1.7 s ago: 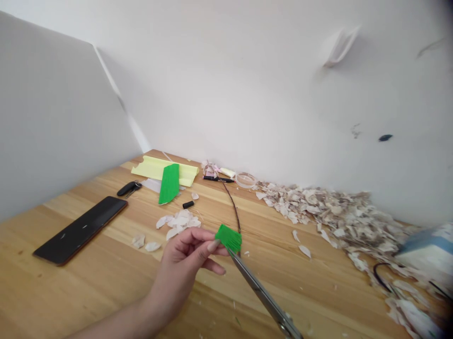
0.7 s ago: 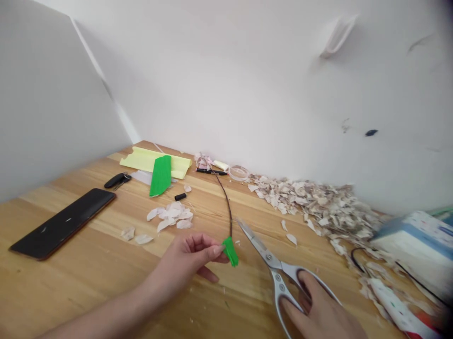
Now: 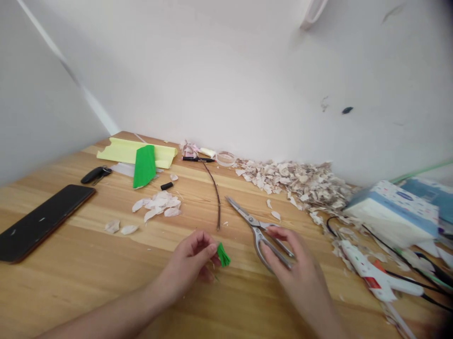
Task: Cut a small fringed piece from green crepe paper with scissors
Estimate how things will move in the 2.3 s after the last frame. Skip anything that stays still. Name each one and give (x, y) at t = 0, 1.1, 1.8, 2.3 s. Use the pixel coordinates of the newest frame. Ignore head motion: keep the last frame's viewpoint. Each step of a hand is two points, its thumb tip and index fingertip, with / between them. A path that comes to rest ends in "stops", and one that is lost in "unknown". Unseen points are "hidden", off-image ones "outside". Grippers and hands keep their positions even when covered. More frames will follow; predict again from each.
small green crepe paper piece: (223, 254) (229, 268) (224, 273) (221, 275)
left hand: (223, 243)/(215, 253) (223, 246)/(218, 237) (228, 251)/(218, 242) (229, 253)/(220, 247)
right hand: (263, 245)/(265, 232) (240, 257)/(244, 251) (234, 266)/(235, 269) (230, 271)/(231, 273)

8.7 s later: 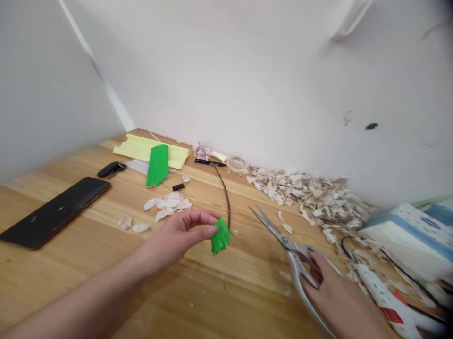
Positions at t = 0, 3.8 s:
small green crepe paper piece: (220, 236) (215, 257)
silver scissors: (290, 247) (276, 237)
left hand: (220, 228)/(218, 229) (45, 231)/(49, 200)
right hand: (294, 272)/(298, 257) (291, 257)/(293, 243)

